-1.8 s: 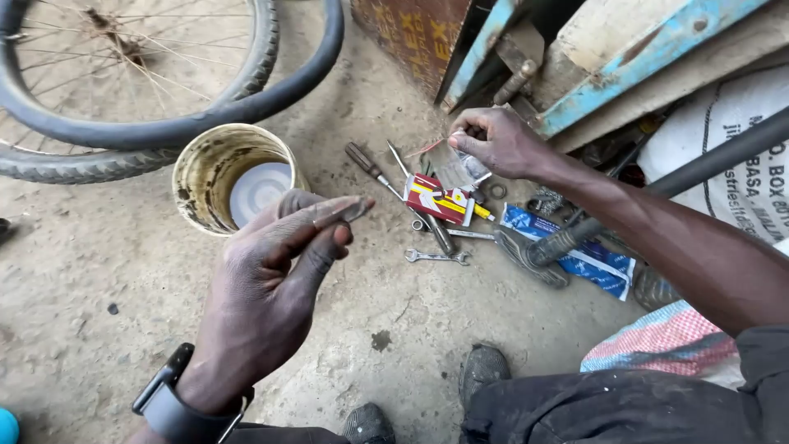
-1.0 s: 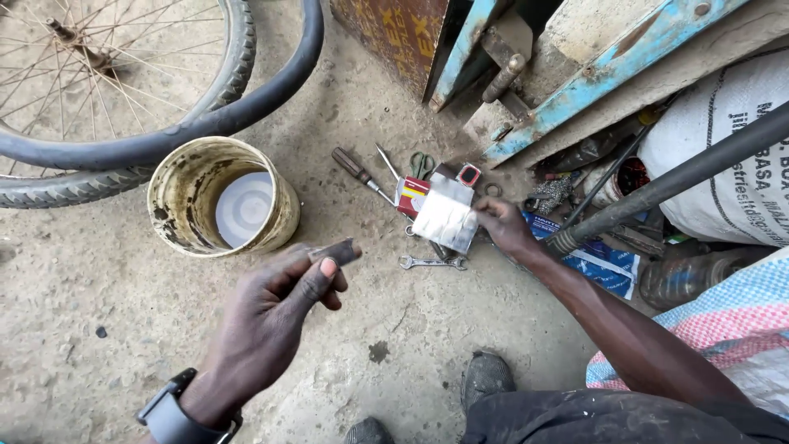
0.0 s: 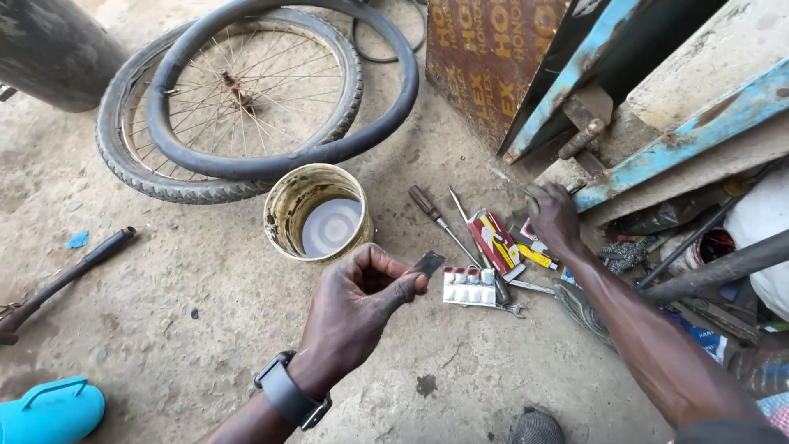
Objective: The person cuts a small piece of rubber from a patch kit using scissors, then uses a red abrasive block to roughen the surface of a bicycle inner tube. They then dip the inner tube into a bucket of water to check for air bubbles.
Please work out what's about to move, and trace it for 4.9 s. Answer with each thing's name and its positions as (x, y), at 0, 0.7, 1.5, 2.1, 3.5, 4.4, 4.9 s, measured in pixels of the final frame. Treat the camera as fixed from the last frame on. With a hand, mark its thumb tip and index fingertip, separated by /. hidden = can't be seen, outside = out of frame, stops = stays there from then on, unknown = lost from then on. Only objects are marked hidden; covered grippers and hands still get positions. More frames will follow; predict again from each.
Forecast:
green-handled scissors: (528, 187) (455, 276) (431, 322) (448, 334) (462, 302) stops
small red-edged rubber patch: (427, 265) (407, 237) (413, 249) (410, 250) (443, 267) stops
left hand: (427, 281)/(408, 282) (401, 244)/(392, 243) (408, 256)/(401, 259) (405, 258)/(395, 259) (440, 277)/(440, 264) stops
right hand: (530, 200)/(527, 188) (494, 294)/(471, 276) (441, 357)/(431, 325) (441, 375)/(427, 348) (454, 341)/(436, 301) stops

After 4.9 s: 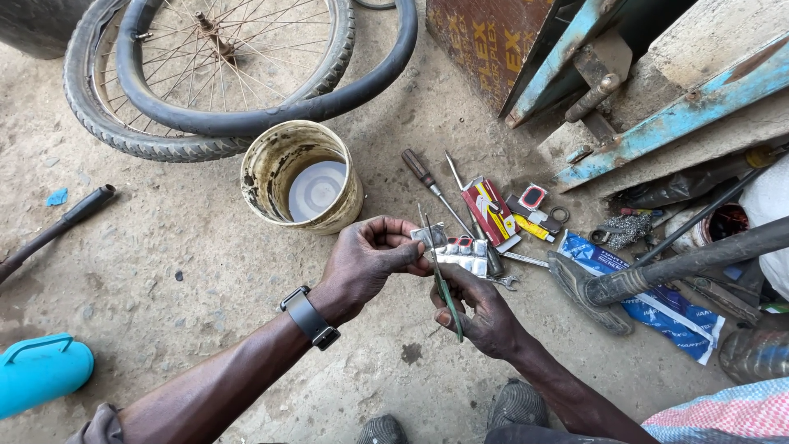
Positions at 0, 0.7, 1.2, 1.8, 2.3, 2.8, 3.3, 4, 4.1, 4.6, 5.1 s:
small red-edged rubber patch: (423, 237) (422, 241) (421, 240) (424, 242) (426, 248) (428, 251) (429, 255) (430, 261) (429, 263) (424, 268) (422, 272)
left hand: (428, 244)/(422, 237) (429, 251)/(421, 241) (427, 250)/(421, 241) (430, 240)/(422, 241) (431, 242)/(425, 246) (433, 247)/(425, 250) (430, 251)/(424, 254) (429, 263)/(425, 262) (429, 264)/(424, 263) (424, 263)/(421, 265) (424, 270)/(420, 269)
right hand: (431, 313)/(422, 274) (429, 317)/(422, 279) (429, 316)/(422, 277) (428, 310)/(422, 277) (432, 314)/(422, 280) (431, 318)/(424, 280) (436, 318)/(423, 282) (435, 322)/(425, 288) (438, 320)/(425, 288) (444, 316)/(423, 289) (442, 325)/(428, 295)

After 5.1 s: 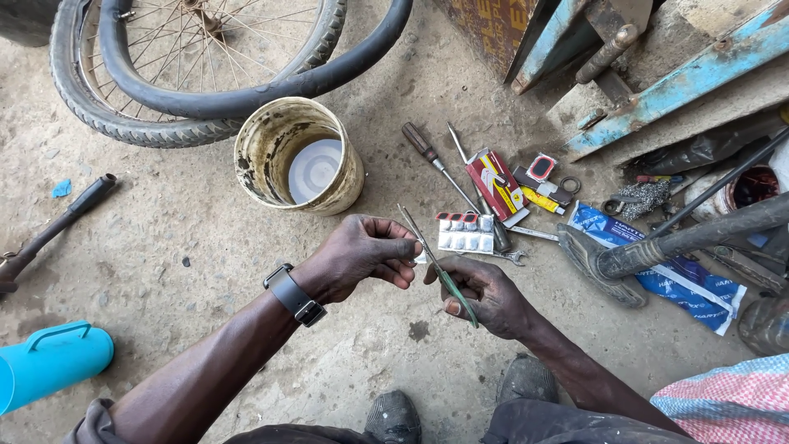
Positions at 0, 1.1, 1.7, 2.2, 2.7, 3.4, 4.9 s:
green-handled scissors: (438, 265) (436, 266) (481, 251) (463, 288) (474, 272) stops
small red-edged rubber patch: (420, 253) (422, 250) (417, 209) (397, 195) (397, 202) (363, 204) (178, 111)
black bicycle inner tube: (259, 99) (259, 99) (259, 99) (259, 99) (259, 99) (259, 99) (218, 87)
left hand: (421, 251)/(418, 250) (421, 249)/(420, 246) (420, 207)/(414, 207) (397, 198)/(389, 195) (381, 205)/(386, 220) (351, 202)/(345, 220) (207, 118)/(210, 96)
right hand: (442, 307)/(428, 276) (440, 302)/(427, 272) (484, 271)/(490, 239) (483, 304)/(482, 289) (421, 258)/(418, 254) (383, 243)/(379, 233) (179, 109)/(165, 106)

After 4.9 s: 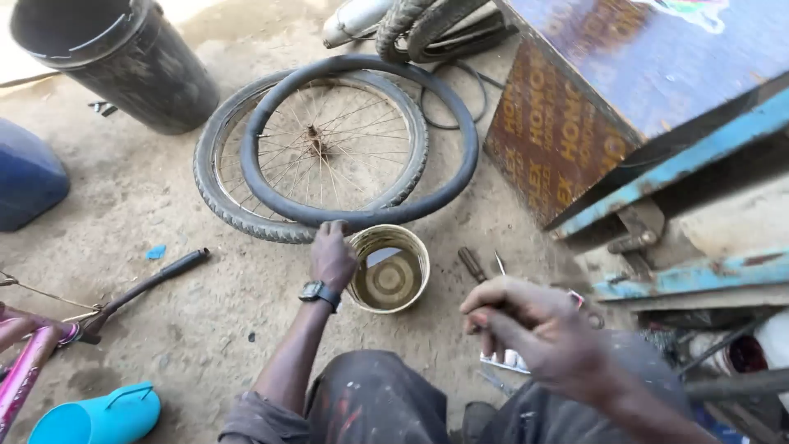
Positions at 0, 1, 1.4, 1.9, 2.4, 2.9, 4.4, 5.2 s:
small red-edged rubber patch: (476, 321) (540, 213) (497, 180) (398, 221) (422, 185) (465, 182) (454, 271) (445, 240)
black bicycle inner tube: (351, 220) (363, 185) (347, 168) (341, 220) (335, 232) (345, 240) (328, 320) (335, 289)
left hand: (344, 244)/(347, 227) (321, 158)/(295, 178) (296, 133)/(284, 135) (266, 161)/(224, 129) (205, 183)/(174, 157) (193, 234)/(165, 162) (137, 255)/(118, 201) (177, 229)/(159, 184)
right hand: (478, 321)/(465, 315) (540, 209)/(528, 200) (493, 187)/(488, 166) (394, 222)/(386, 224) (413, 189)/(409, 187) (450, 171)/(448, 167) (429, 272)/(431, 261) (427, 244)/(426, 235)

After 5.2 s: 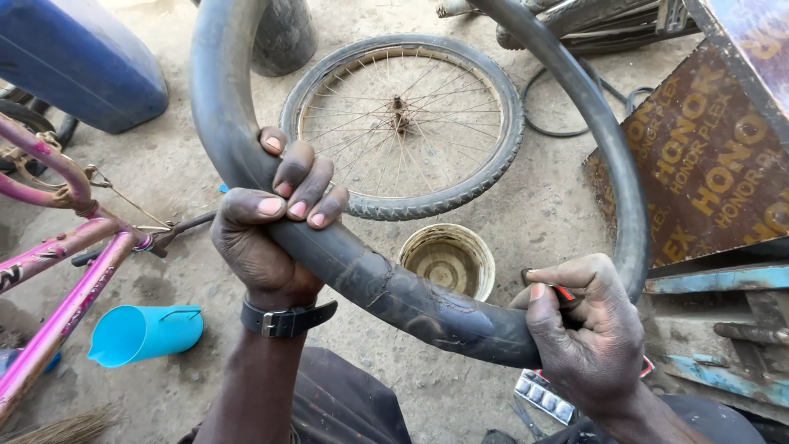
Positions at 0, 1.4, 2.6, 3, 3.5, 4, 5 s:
small red-edged rubber patch: (562, 294) (559, 240) hidden (582, 253) (563, 271) (521, 280) (545, 293)
black bicycle inner tube: (413, 306) (469, 273) (526, 267) (495, 245) (476, 246) (471, 241) (478, 256)
left hand: (279, 211)/(271, 154) (398, 213)/(365, 103) (520, 338)/(513, 306) (501, 331)/(476, 296) (489, 325)/(473, 272) (489, 315)/(483, 275) (494, 318)/(491, 282)
right hand: (537, 290)/(538, 280) (541, 243)/(546, 243) (613, 201)/(619, 193) (566, 260)/(565, 231) (536, 272)/(547, 258) (510, 294)/(519, 290) (530, 301)/(534, 297)

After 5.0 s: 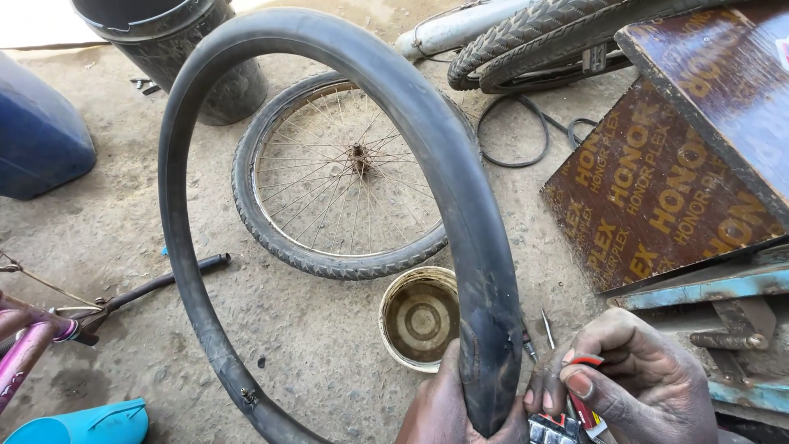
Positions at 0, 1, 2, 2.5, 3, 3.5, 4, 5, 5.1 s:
small red-edged rubber patch: (586, 360) (534, 327) (540, 305) (544, 295) (529, 310) (515, 326) stops
black bicycle inner tube: (488, 314) (451, 281) (449, 282) (447, 287) (445, 280) (447, 282) stops
left hand: (524, 388)/(505, 342) (486, 348)/(469, 319) (476, 345)/(450, 327) (473, 338)/(446, 328) (477, 335)/(450, 315) (475, 335)/(452, 317) (474, 333)/(450, 321) (478, 332)/(446, 315) (475, 337)/(448, 322)
right hand: (572, 373)/(572, 365) (515, 331)/(496, 309) (479, 323)/(477, 305) (518, 284)/(518, 287) (483, 328)/(468, 303) (486, 321)/(476, 303) (484, 315)/(475, 306) (482, 321)/(466, 299) (485, 319)/(475, 308)

